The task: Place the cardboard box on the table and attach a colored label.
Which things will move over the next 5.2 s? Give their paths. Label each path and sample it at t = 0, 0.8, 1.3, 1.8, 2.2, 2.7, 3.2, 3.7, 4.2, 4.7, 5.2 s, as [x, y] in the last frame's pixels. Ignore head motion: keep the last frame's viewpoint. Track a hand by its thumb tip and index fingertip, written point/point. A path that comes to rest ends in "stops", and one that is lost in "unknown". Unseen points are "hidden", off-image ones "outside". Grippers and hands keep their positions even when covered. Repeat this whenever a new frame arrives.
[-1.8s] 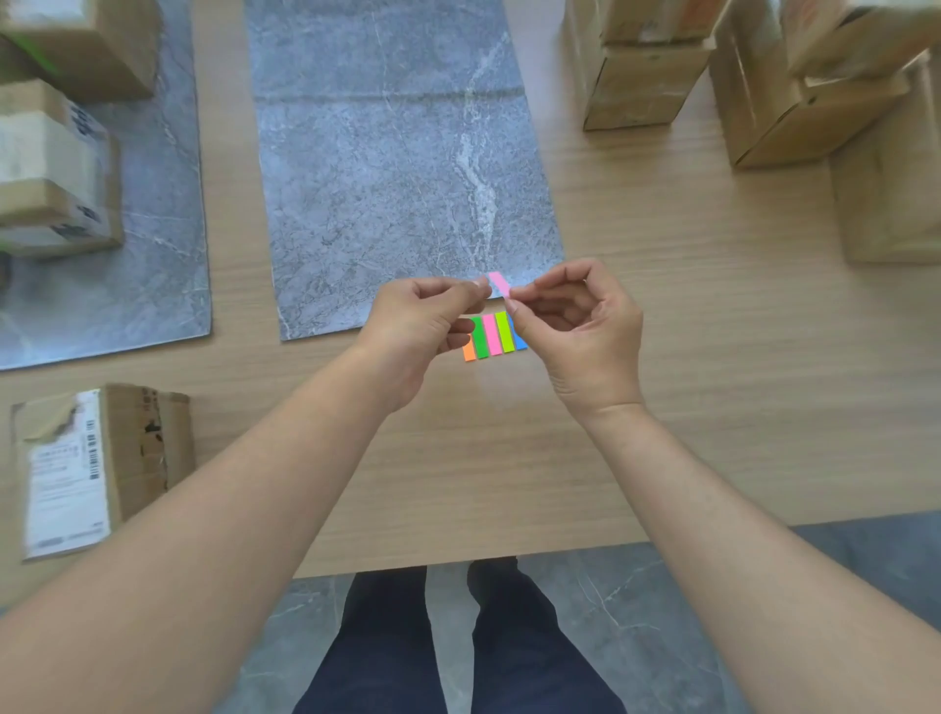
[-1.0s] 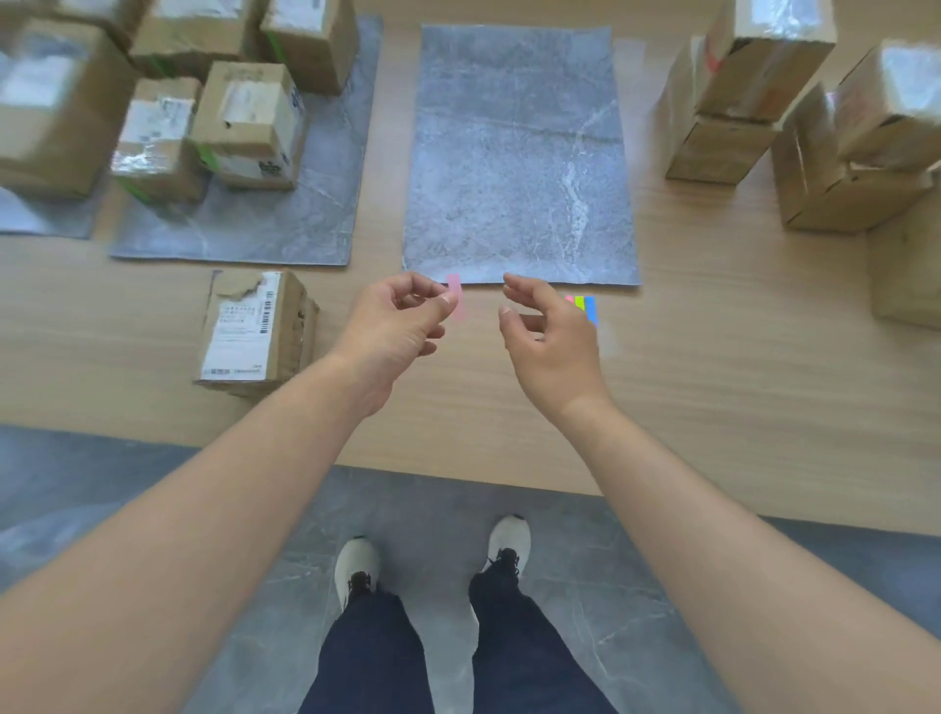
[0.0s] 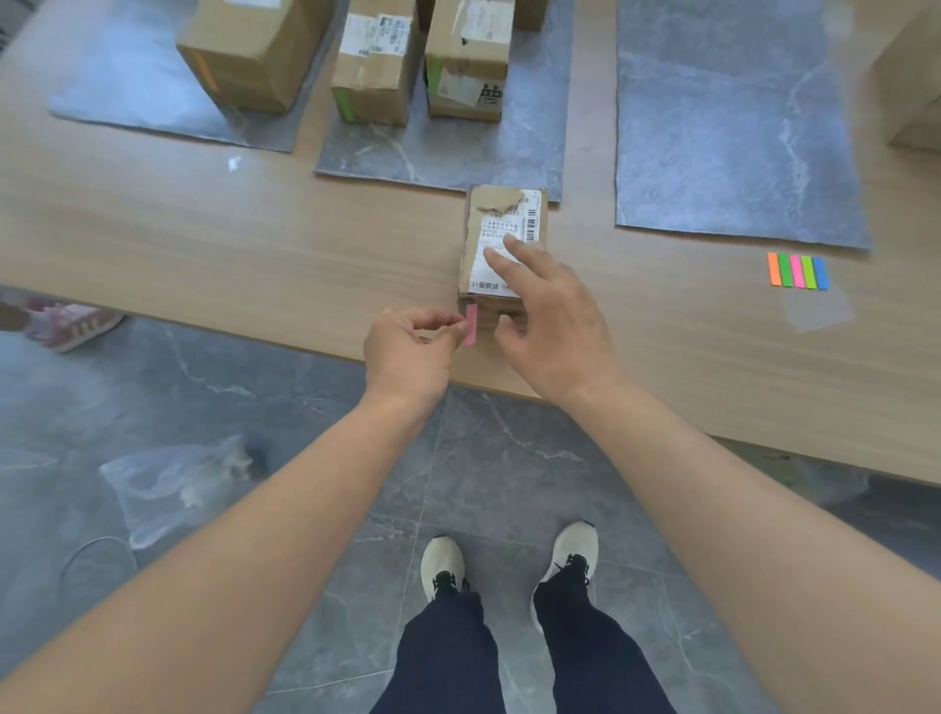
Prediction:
small cardboard box with torn shipping label: [503, 247] [503, 247] [503, 247] [510, 245] [596, 112] outside outside outside outside outside outside
pink sticky tab: [470, 322] hidden hidden [479, 299] [556, 185] outside outside outside outside outside outside
left hand: [470, 318]/[471, 322] [480, 302]/[465, 311] [476, 306]/[461, 282] [429, 221]/[478, 230] [496, 30]/[554, 73] outside outside outside outside outside outside
right hand: [511, 320]/[494, 254] [488, 298]/[488, 284] [486, 292]/[486, 277] [575, 247]/[515, 262] [728, 79]/[639, 106] outside outside outside outside outside outside

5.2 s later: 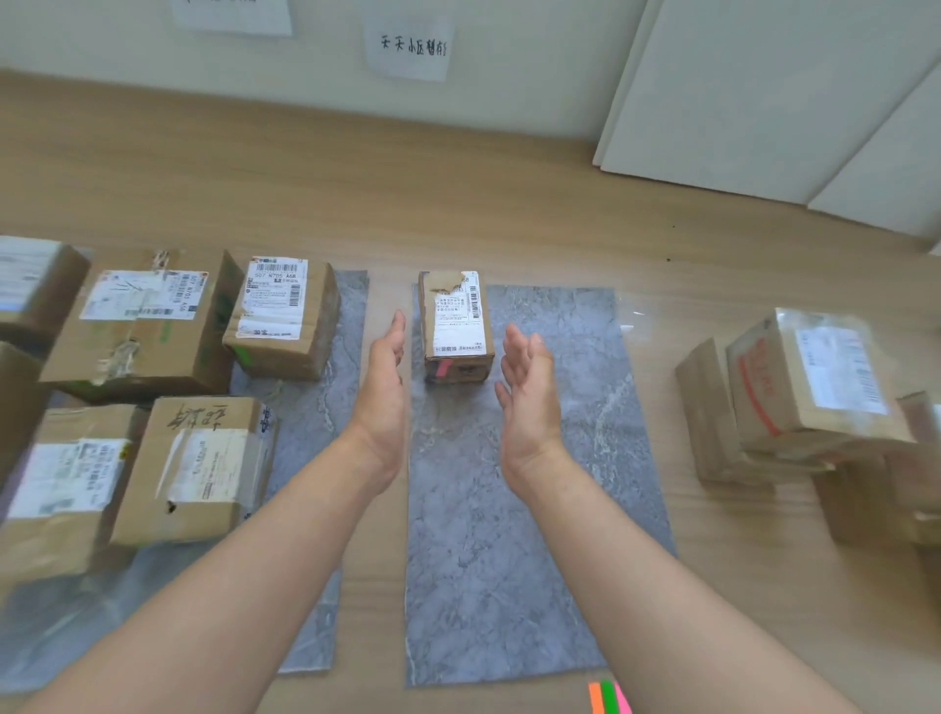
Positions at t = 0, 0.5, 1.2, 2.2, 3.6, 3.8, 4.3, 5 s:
clear-taped cardboard box with red print: [812, 383] [812, 383] [812, 383] [812, 383] outside outside hidden hidden
left hand: [403, 327]/[414, 310] [573, 387]/[556, 287] unknown
right hand: [532, 338]/[508, 323] [769, 412]/[672, 340] unknown

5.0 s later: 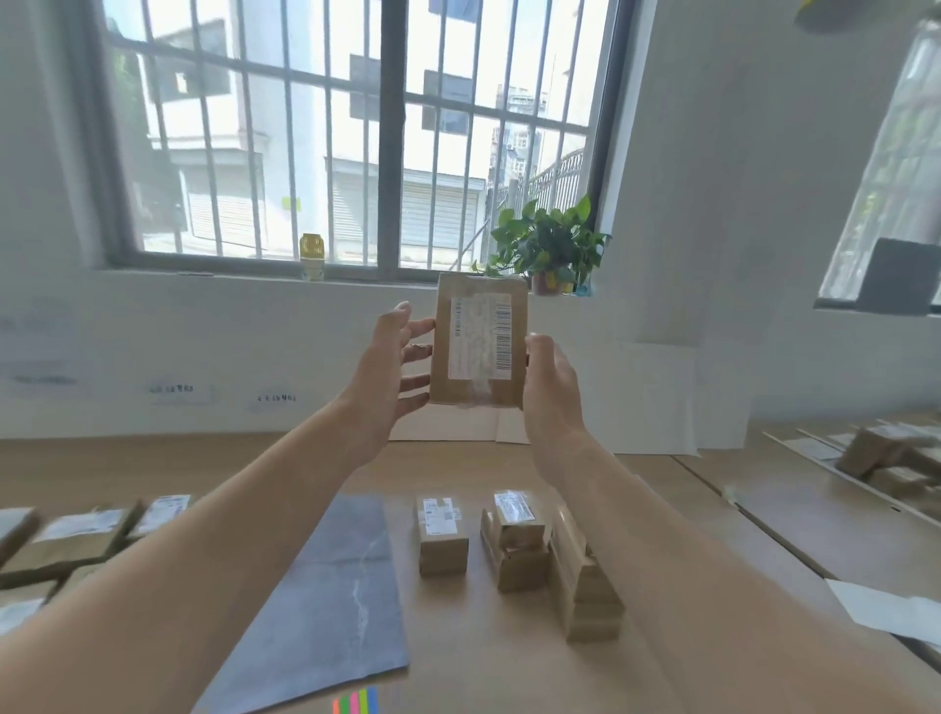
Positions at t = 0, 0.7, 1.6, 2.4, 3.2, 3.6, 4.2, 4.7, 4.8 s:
clear-taped cardboard box with red print: [481, 340] [302, 379] [115, 485] [111, 597] outside outside outside stops
left hand: [404, 307]/[442, 322] [139, 336]/[214, 357] outside outside/[26, 588] outside outside outside [55, 697]/[99, 695] [92, 689]/[136, 683]
right hand: [529, 341]/[501, 354] [305, 380]/[301, 391] [137, 491]/[121, 499] [110, 591]/[112, 601] outside outside outside outside outside

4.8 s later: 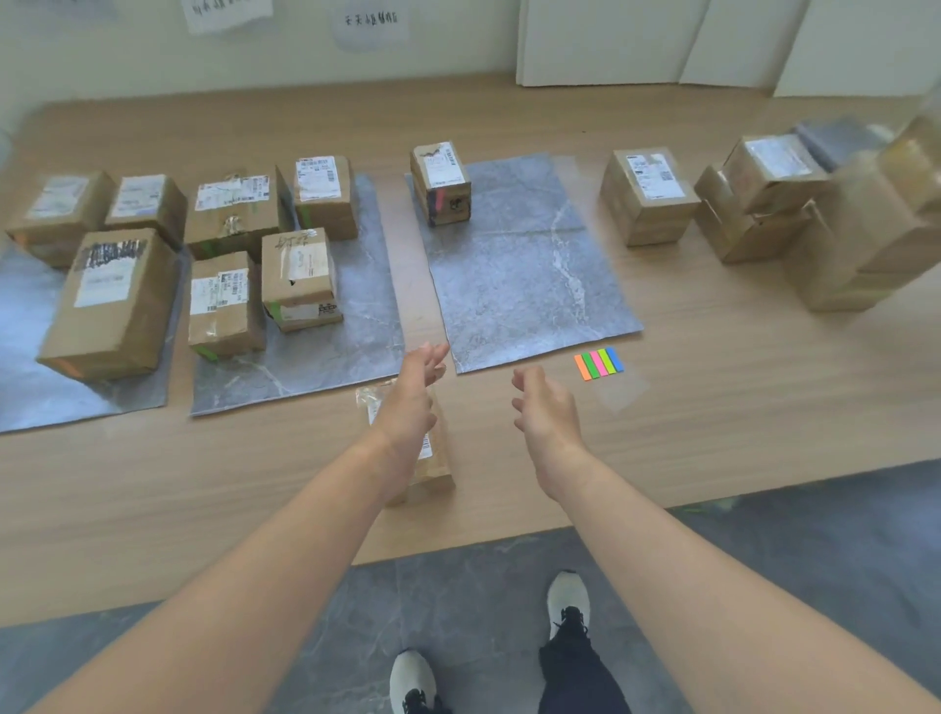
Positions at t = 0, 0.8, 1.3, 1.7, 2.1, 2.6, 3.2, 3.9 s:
orange sticky tab: hidden [581, 368] [581, 368] [581, 368] [581, 368] [581, 322] [475, 383] [380, 505]
left hand: [425, 345]/[452, 340] [570, 335]/[584, 346] [552, 335]/[569, 352] [571, 374]/[581, 361] [587, 378]/[594, 365] [590, 318]/[588, 323] [483, 371]/[481, 375] [374, 504]/[371, 510]
right hand: [526, 374]/[519, 389] [602, 373]/[596, 361] [580, 373]/[581, 363] [586, 363]/[584, 362] [601, 344]/[596, 346] [601, 333]/[601, 323] [520, 403]/[516, 378] [409, 515]/[392, 464]

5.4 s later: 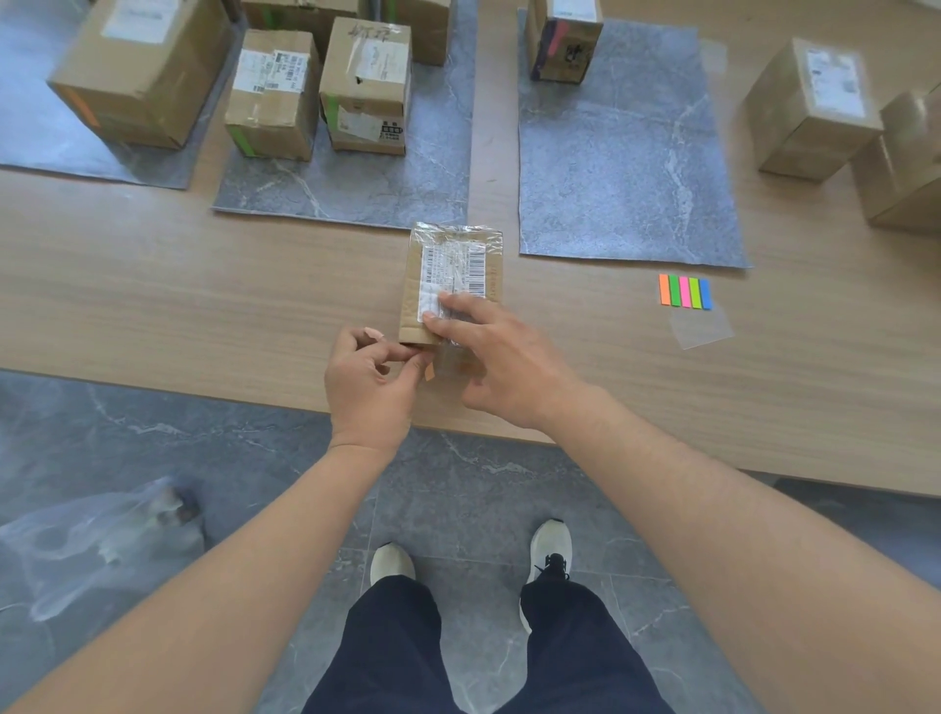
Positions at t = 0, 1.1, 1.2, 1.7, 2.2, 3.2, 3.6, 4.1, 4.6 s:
clear-taped cardboard box with red print: [453, 291] [453, 291] [453, 291] [455, 294] [490, 182] outside outside outside outside
orange sticky tab: [429, 367] [425, 359] [431, 362] [430, 356] [453, 250] outside outside outside outside
left hand: [432, 352]/[424, 352] [417, 345]/[421, 316] [426, 353]/[421, 312] [359, 273]/[422, 297] [375, 108]/[450, 173] outside outside outside outside
right hand: [470, 384]/[430, 316] [467, 386]/[434, 314] [470, 364]/[444, 300] [517, 300]/[501, 326] [572, 182]/[553, 214] outside outside outside outside

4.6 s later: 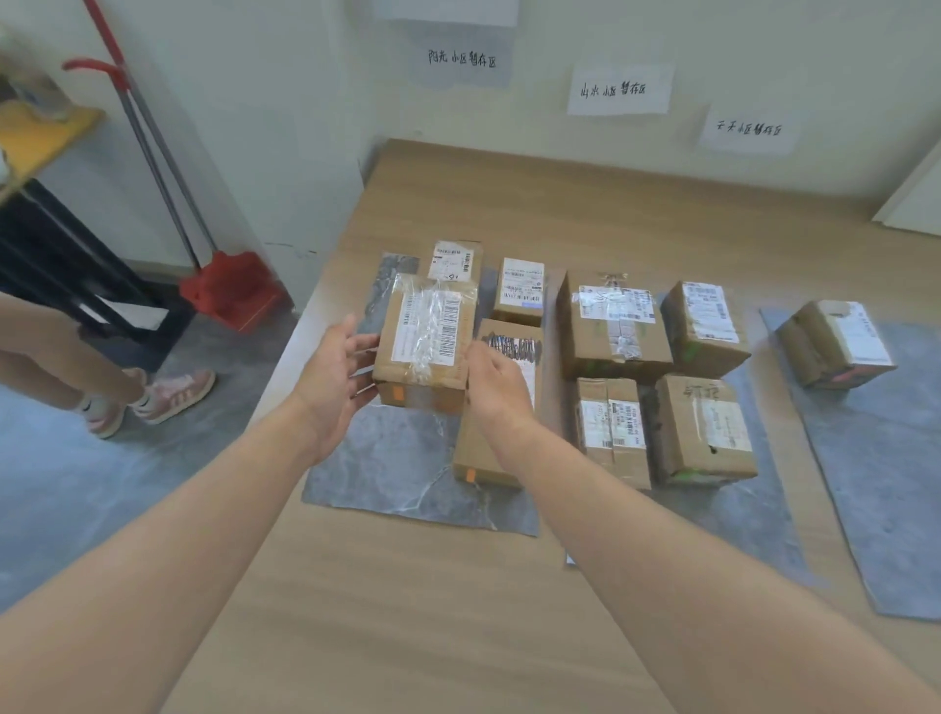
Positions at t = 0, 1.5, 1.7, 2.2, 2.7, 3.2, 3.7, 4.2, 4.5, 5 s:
clear-taped cardboard box with red print: [426, 342] [415, 359] [415, 359] [415, 359] hidden hidden hidden hidden hidden hidden
left hand: [353, 321]/[393, 341] [501, 324]/[522, 328] [788, 350]/[663, 314] outside unknown
right hand: [473, 352]/[460, 373] [604, 336]/[578, 367] [813, 347]/[776, 364] outside unknown

